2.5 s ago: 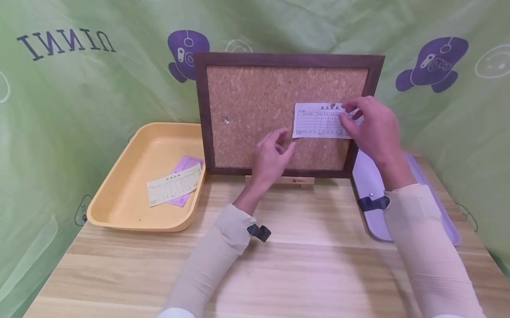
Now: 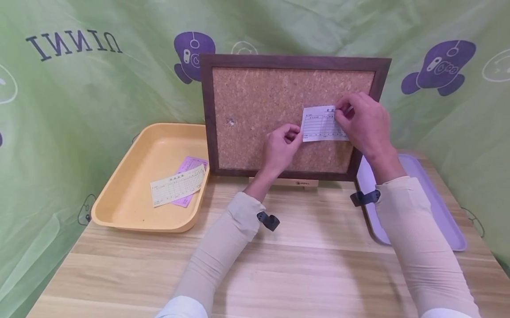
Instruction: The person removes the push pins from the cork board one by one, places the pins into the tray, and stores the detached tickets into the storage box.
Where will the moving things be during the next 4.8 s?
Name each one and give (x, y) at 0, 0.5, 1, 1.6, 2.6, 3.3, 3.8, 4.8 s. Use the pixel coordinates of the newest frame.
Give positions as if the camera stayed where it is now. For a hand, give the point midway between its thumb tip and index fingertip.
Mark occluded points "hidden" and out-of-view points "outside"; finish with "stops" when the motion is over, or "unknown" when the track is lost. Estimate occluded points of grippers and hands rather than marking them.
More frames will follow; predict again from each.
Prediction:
white paper ticket: (334, 123) (334, 123) (334, 125) (332, 129) (321, 137) (296, 148) (262, 145) (202, 145)
silver push pin: (336, 109) (336, 110) (337, 112) (339, 118) (363, 136) (374, 151) (385, 157) (395, 181)
left hand: (303, 133) (303, 133) (302, 134) (301, 136) (284, 146) (255, 155) (223, 154) (165, 156)
right hand: (340, 107) (340, 109) (343, 112) (347, 117) (369, 137) (379, 150) (390, 158) (400, 183)

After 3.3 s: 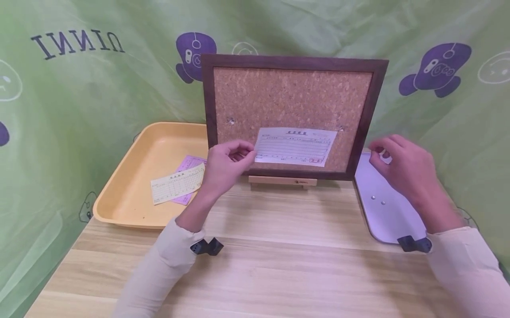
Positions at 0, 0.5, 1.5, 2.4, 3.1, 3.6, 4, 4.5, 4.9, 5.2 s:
white paper ticket: (295, 147) (261, 143) (202, 144) (178, 155) (174, 170) (175, 178) stops
silver push pin: (371, 150) (382, 156) (392, 181) (392, 191) (388, 194) (386, 195) (386, 196) hidden hidden hidden
left hand: (255, 153) (223, 152) (166, 154) (141, 163) (139, 173) (142, 181) (142, 184) stops
right hand: (376, 149) (387, 157) (397, 182) (396, 191) (392, 195) (390, 196) (390, 199) stops

